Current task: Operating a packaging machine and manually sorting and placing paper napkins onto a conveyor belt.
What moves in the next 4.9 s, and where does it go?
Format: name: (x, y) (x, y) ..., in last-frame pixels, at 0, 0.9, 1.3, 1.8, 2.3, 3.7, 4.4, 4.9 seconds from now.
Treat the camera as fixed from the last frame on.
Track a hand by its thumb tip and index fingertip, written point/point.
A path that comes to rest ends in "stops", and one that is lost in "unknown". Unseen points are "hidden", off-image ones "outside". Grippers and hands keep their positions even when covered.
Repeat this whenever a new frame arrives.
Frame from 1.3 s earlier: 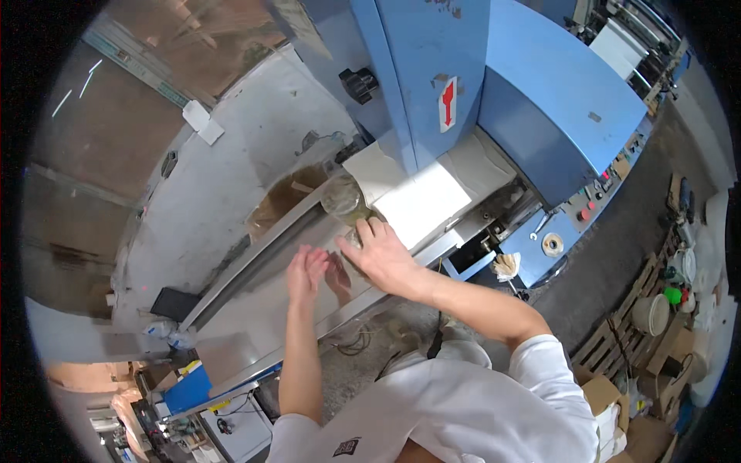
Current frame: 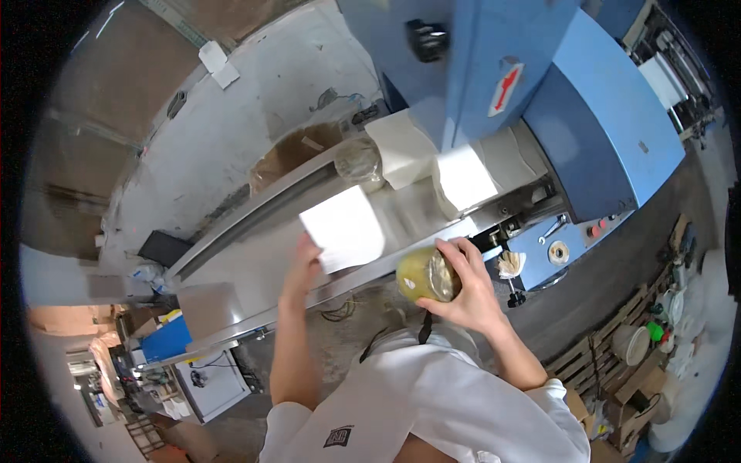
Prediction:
yellowish jar with foil top: (426, 275) (423, 209) stops
clear yellowish jar: (358, 162) (362, 170) (356, 215) (356, 216) (357, 216) (403, 152) stops
plain white napkin stack: (343, 228) (237, 280) stops
white napkin stack with gold logo: (402, 150) (402, 150) (402, 150) (400, 154) (324, 153) (340, 273) (343, 400) (262, 417)
left hand: (324, 249)/(324, 229) (242, 255)/(243, 240) (351, 157)/(343, 154) (405, 125)/(391, 133) (296, 149)/(302, 143) (308, 260)/(343, 255) (343, 400)/(333, 358) (271, 416)/(260, 386)
right hand: (430, 302)/(445, 245) (368, 189)/(351, 149) (343, 242)/(343, 197) (337, 252)/(340, 208) (348, 242)/(346, 198) (409, 259)/(398, 247) (371, 403)/(401, 363) (279, 418)/(277, 388)

